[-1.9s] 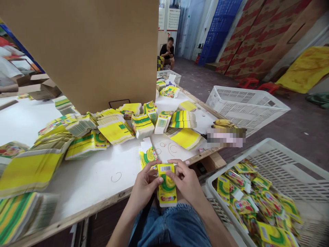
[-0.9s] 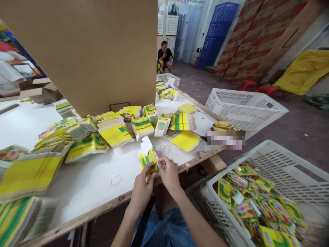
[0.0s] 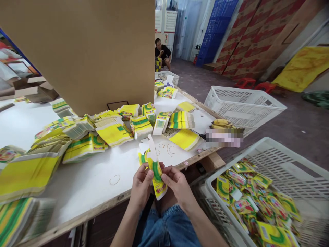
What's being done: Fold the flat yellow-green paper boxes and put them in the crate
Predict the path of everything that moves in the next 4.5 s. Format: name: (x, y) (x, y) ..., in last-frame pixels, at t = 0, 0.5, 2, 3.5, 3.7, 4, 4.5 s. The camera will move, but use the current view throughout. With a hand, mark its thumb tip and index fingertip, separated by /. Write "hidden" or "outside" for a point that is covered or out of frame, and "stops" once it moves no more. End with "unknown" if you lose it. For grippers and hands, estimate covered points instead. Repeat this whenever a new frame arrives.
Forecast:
yellow-green paper box: (157, 178) (154, 182) (155, 188) (166, 189) (168, 194) (170, 191) (166, 185)
left hand: (153, 171)/(153, 164) (152, 170)/(157, 164) (157, 179)/(160, 170) (162, 185)/(161, 167) (165, 189)/(162, 172) (167, 188)/(162, 164) (165, 185)/(163, 165)
right hand: (161, 174)/(161, 174) (159, 178)/(157, 163) (162, 178)/(161, 175) (170, 174)/(169, 171) (172, 171)/(171, 177) (175, 168)/(173, 159) (169, 176)/(168, 165)

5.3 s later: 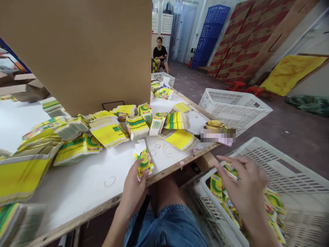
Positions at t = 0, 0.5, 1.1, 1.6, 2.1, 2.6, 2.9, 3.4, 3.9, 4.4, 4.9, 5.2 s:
yellow-green paper box: (144, 162) (144, 160) (150, 174) (148, 182) (145, 191) (156, 181) (157, 180) (160, 181) (164, 196) (161, 186) (161, 186) (165, 187)
right hand: (212, 164)/(213, 158) (153, 163)/(153, 163) (155, 174)/(155, 173) (156, 178)/(154, 161) (154, 185)/(155, 174) (163, 171)/(162, 173) (164, 172)/(159, 176) (166, 173)/(166, 161) (168, 173)/(168, 179) (165, 177)/(163, 167) (164, 177)/(163, 167) (169, 172)/(164, 166)

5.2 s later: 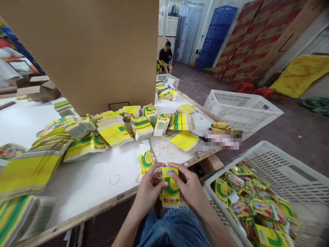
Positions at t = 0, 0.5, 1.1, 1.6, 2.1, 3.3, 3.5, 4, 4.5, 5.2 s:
yellow-green paper box: (147, 161) (147, 161) (146, 163) (148, 178) (157, 182) (170, 192) (169, 189) (173, 190) (179, 187) hidden
left hand: (171, 183)/(167, 166) (151, 173)/(152, 165) (150, 172)/(149, 164) (149, 175)/(155, 166) (157, 175)/(157, 170) (167, 187)/(164, 170) (167, 186)/(166, 171) (171, 186)/(167, 170) (179, 186)/(176, 171) (157, 171)/(156, 162)
right hand: (173, 172)/(168, 166) (165, 164)/(166, 161) (158, 161)/(157, 162) (158, 176)/(158, 174) (161, 177)/(163, 173) (180, 171)/(177, 166) (171, 179)/(169, 171) (172, 182)/(171, 172) (183, 175)/(179, 169) (215, 169)/(216, 165)

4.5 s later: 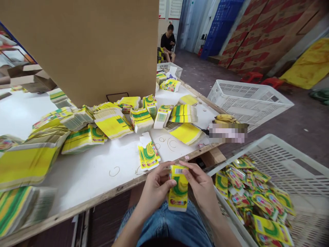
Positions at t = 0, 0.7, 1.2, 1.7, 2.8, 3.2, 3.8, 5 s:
yellow-green paper box: (149, 155) (149, 155) (150, 152) (155, 171) (164, 190) (164, 184) (167, 187) hidden
yellow-green paper box: hidden hidden hidden hidden (146, 155) (146, 155) (146, 155) (150, 169)
left hand: (178, 181)/(175, 165) (156, 165)/(154, 155) (148, 164)/(146, 156) (151, 167)/(157, 162) (162, 182)/(158, 162) (163, 178)/(162, 164) (168, 180)/(165, 167) (145, 164)/(150, 159)
right hand: (183, 170)/(178, 163) (218, 164)/(218, 159) (160, 153)/(160, 149) (160, 170)/(159, 167) (168, 170)/(166, 175) (170, 169)/(166, 164) (170, 168)/(166, 165) (155, 165)/(156, 163)

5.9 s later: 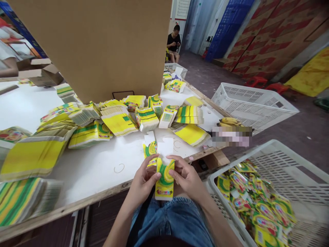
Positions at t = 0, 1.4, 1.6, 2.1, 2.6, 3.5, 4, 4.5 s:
yellow-green paper box: (165, 178) (169, 184) (173, 186) (253, 186) hidden hidden hidden hidden
yellow-green paper box: (150, 150) (150, 150) (150, 150) (150, 150) (151, 152) (156, 169) (162, 177) (161, 186)
left hand: (162, 173)/(158, 156) (169, 176)/(166, 163) (174, 179)/(171, 167) (155, 165)/(154, 156) (155, 167)/(155, 157) (153, 160)/(155, 159) (158, 168)/(152, 151) (160, 178)/(157, 158)
right hand: (170, 170)/(167, 158) (173, 171)/(171, 166) (177, 168)/(175, 167) (178, 159)/(179, 155) (158, 158)/(158, 154) (160, 165)/(161, 166) (166, 167)/(168, 148) (169, 168)/(166, 159)

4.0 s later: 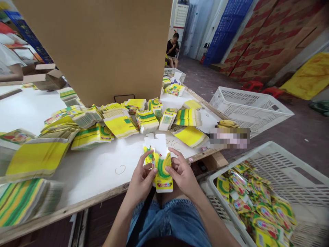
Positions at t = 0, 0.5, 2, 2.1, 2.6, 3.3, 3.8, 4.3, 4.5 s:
yellow-green paper box: (163, 172) (163, 179) (174, 180) (192, 174) hidden hidden hidden hidden hidden
yellow-green paper box: (149, 154) (149, 154) (149, 154) (149, 154) (154, 156) (157, 166) (159, 168) (167, 189) (167, 185)
left hand: (159, 168)/(153, 152) (161, 177)/(158, 158) (173, 181)/(169, 164) (168, 175)/(166, 159) (155, 169)/(155, 160) (155, 164)/(159, 158) (157, 165)/(147, 152) (162, 181)/(158, 164) (163, 179)/(159, 159)
right hand: (166, 166)/(168, 149) (170, 168)/(167, 159) (181, 167)/(177, 165) (198, 166)/(196, 163) (159, 158)/(161, 154) (162, 166)/(162, 164) (162, 168)/(165, 158) (170, 166)/(170, 170) (174, 161)/(173, 159)

